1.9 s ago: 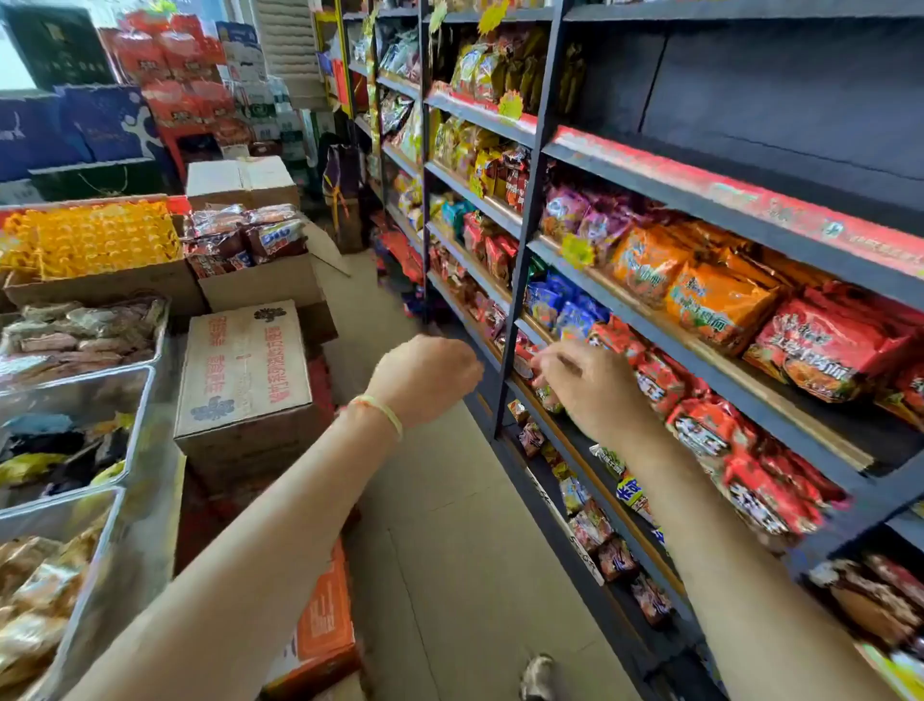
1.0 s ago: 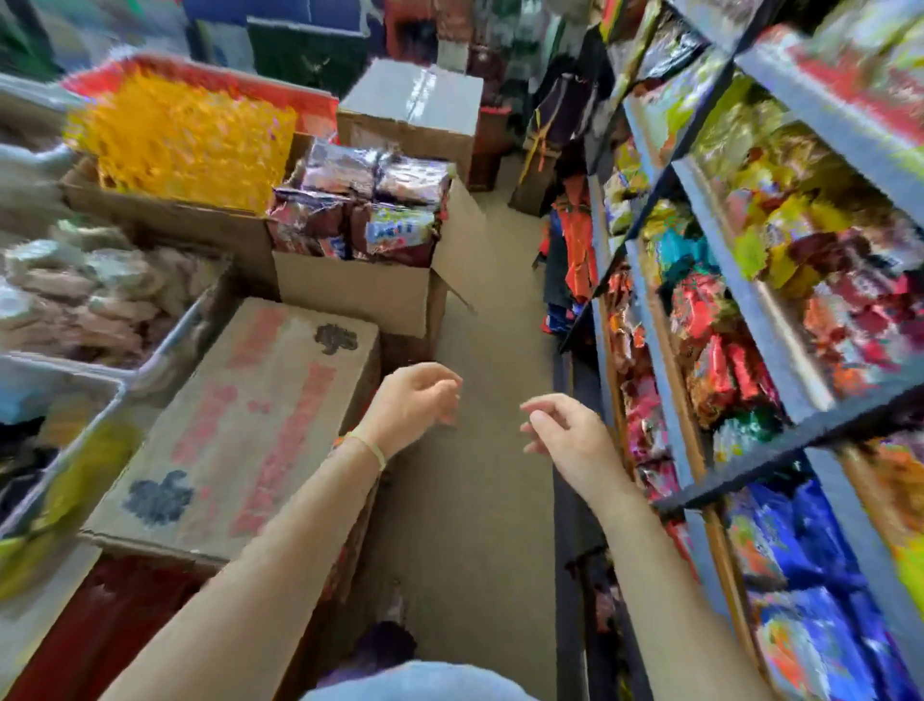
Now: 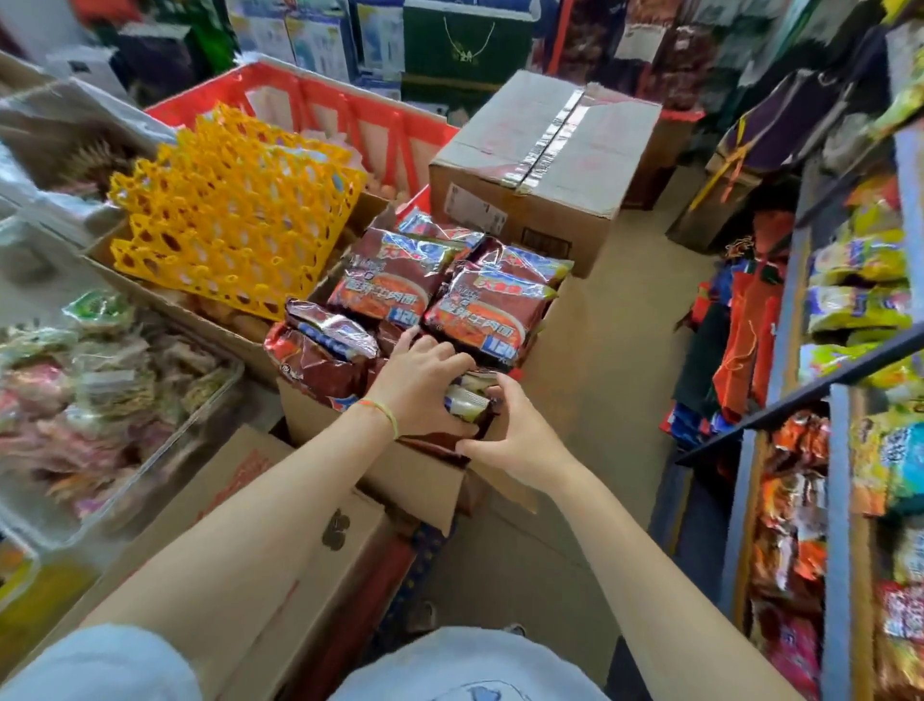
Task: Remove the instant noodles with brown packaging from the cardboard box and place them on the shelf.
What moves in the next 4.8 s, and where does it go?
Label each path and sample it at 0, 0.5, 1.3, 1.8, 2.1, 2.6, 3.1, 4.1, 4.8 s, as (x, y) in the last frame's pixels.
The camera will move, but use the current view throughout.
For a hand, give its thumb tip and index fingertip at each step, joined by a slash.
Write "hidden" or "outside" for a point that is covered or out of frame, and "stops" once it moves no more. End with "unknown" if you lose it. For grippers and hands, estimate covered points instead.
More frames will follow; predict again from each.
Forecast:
brown instant noodle packet: (450, 405) (434, 392) (698, 412) outside hidden hidden hidden hidden hidden
brown instant noodle packet: hidden (368, 370) (688, 303) outside hidden hidden hidden hidden hidden
left hand: (472, 424)/(470, 367) (461, 405)/(462, 366) (662, 344)/(668, 350) outside outside unknown
right hand: (452, 443)/(487, 372) (404, 430)/(459, 372) (774, 398)/(722, 371) outside unknown

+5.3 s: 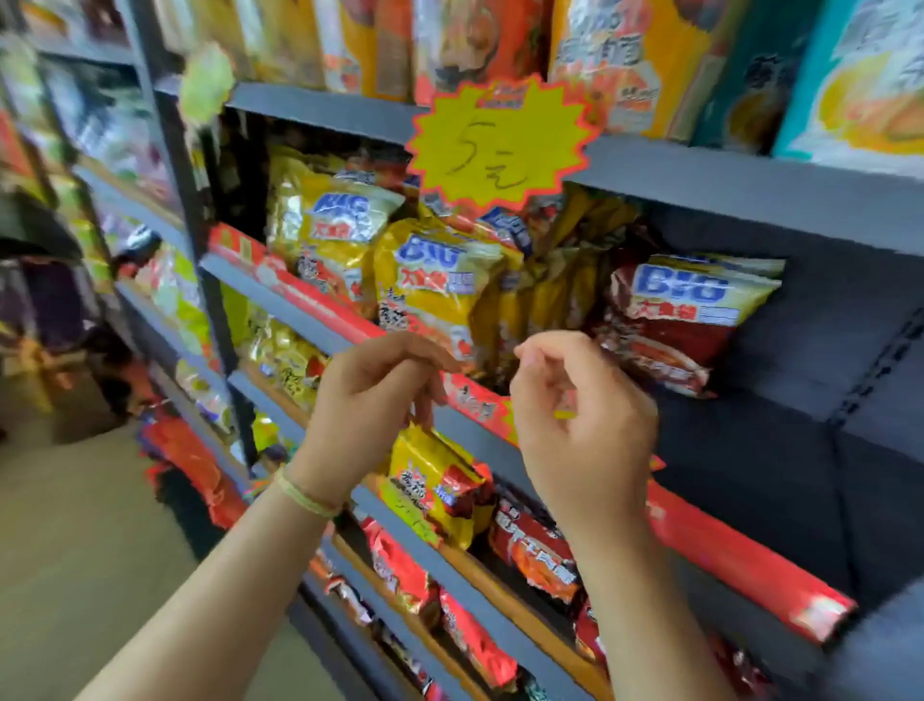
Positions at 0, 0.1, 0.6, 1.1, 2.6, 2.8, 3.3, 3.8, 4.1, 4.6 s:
brown instant noodle packet: outside outside outside outside hidden hidden hidden hidden outside (91, 681)
brown instant noodle packet: hidden hidden hidden hidden hidden hidden outside outside outside (343, 545)
left hand: (416, 373)/(454, 373) (290, 439)/(325, 433) outside outside unknown
right hand: (537, 350)/(519, 360) (417, 377)/(410, 388) outside outside outside outside unknown

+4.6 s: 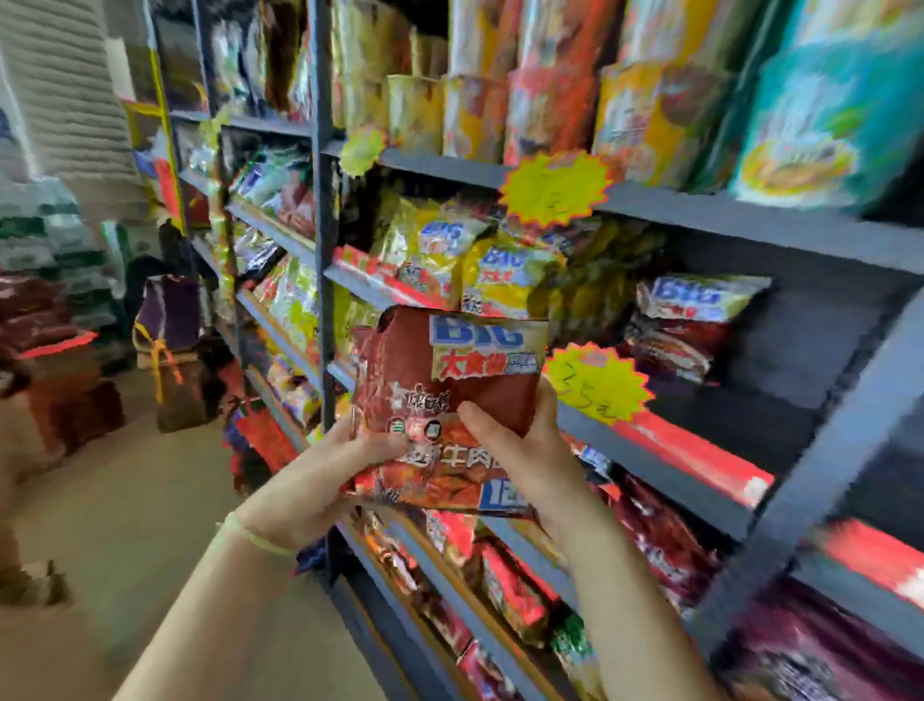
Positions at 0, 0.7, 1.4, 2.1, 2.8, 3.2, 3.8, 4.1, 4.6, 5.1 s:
brown instant noodle packet: (372, 397) (684, 275) (712, 275) (701, 273) hidden hidden hidden hidden hidden hidden
brown instant noodle packet: (455, 412) (653, 332) (678, 323) (663, 316) hidden hidden hidden hidden hidden hidden
left hand: (406, 455)/(411, 398) (626, 326)/(615, 284) (652, 338)/(641, 304) (649, 325)/(667, 308) (264, 484)/(279, 477) outside outside outside outside outside
right hand: (458, 408)/(499, 375) (652, 346)/(735, 303) (645, 339)/(724, 335) (674, 347)/(739, 339) (328, 455)/(323, 468) outside outside outside outside outside

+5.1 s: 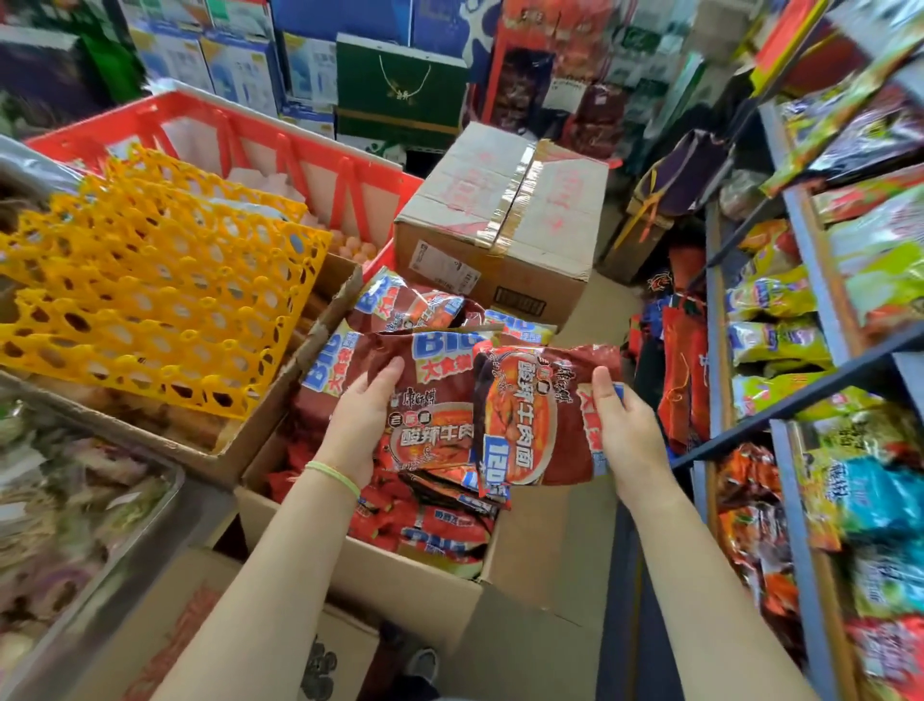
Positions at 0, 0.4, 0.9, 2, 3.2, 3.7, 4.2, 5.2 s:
brown instant noodle packet: (541, 416) (531, 456) (677, 468) hidden hidden hidden hidden hidden
brown instant noodle packet: (426, 402) (448, 478) (628, 536) hidden hidden hidden hidden hidden
left hand: (407, 354)/(410, 360) (490, 377)/(495, 392) (665, 438)/(647, 431) unknown
right hand: (596, 365)/(572, 387) (528, 353)/(544, 393) (732, 379)/(779, 349) unknown

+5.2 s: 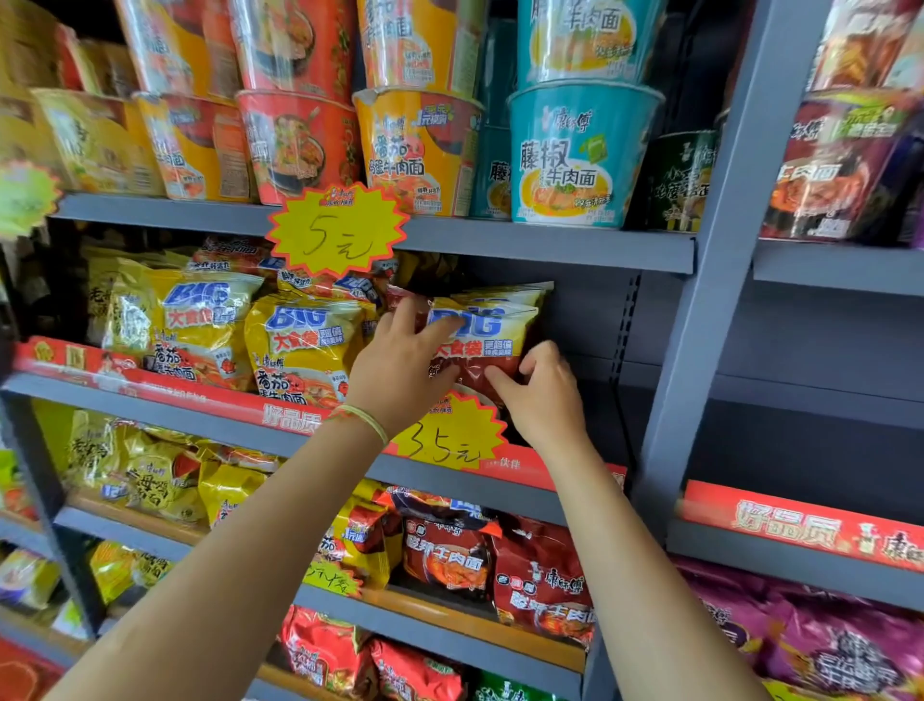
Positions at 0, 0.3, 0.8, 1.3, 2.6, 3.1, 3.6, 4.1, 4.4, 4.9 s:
brown instant noodle packet: (474, 347) (477, 344) (471, 347) hidden hidden hidden hidden hidden hidden (465, 365)
left hand: (449, 365)/(454, 320) (459, 356)/(466, 306) (455, 368)/(457, 323) outside unknown
right hand: (494, 366)/(524, 371) (496, 365)/(490, 329) (518, 372)/(499, 356) outside unknown

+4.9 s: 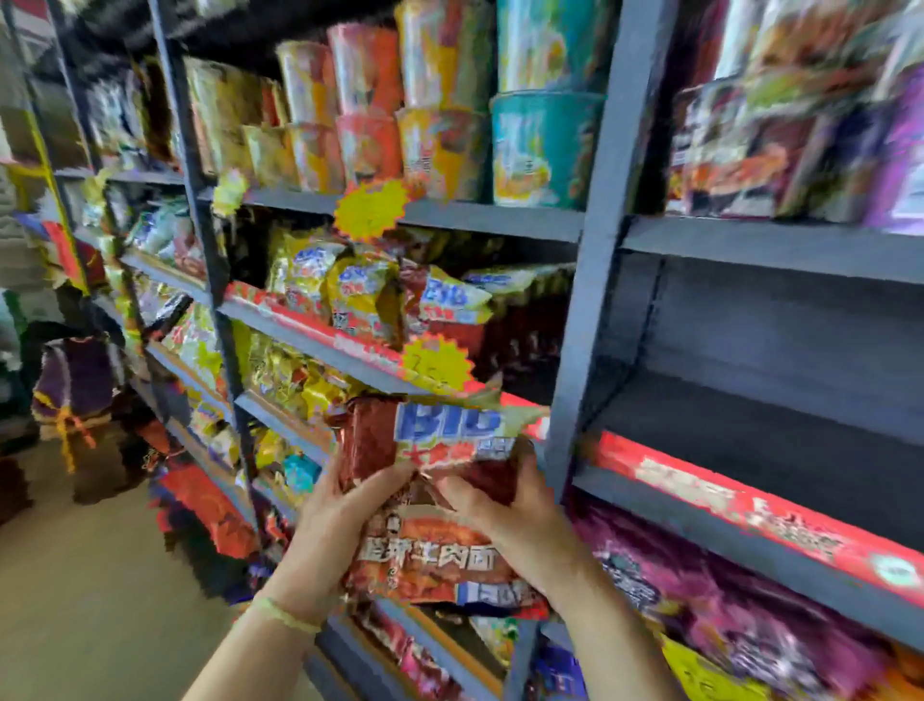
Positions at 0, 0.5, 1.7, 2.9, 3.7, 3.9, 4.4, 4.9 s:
brown instant noodle packet: (440, 503) (881, 413) (645, 345) (594, 314) hidden hidden hidden hidden
brown instant noodle packet: (346, 455) hidden (660, 290) hidden hidden hidden hidden hidden
left hand: (423, 482)/(405, 441) (738, 385)/(658, 346) (519, 324)/(545, 330) (592, 326)/(601, 336) (271, 528)/(289, 522) outside/(13, 684) outside outside
right hand: (448, 483)/(473, 447) (795, 398)/(802, 368) (626, 361)/(662, 329) (619, 360)/(631, 354) (345, 516)/(335, 531) (179, 642)/(159, 663) outside outside

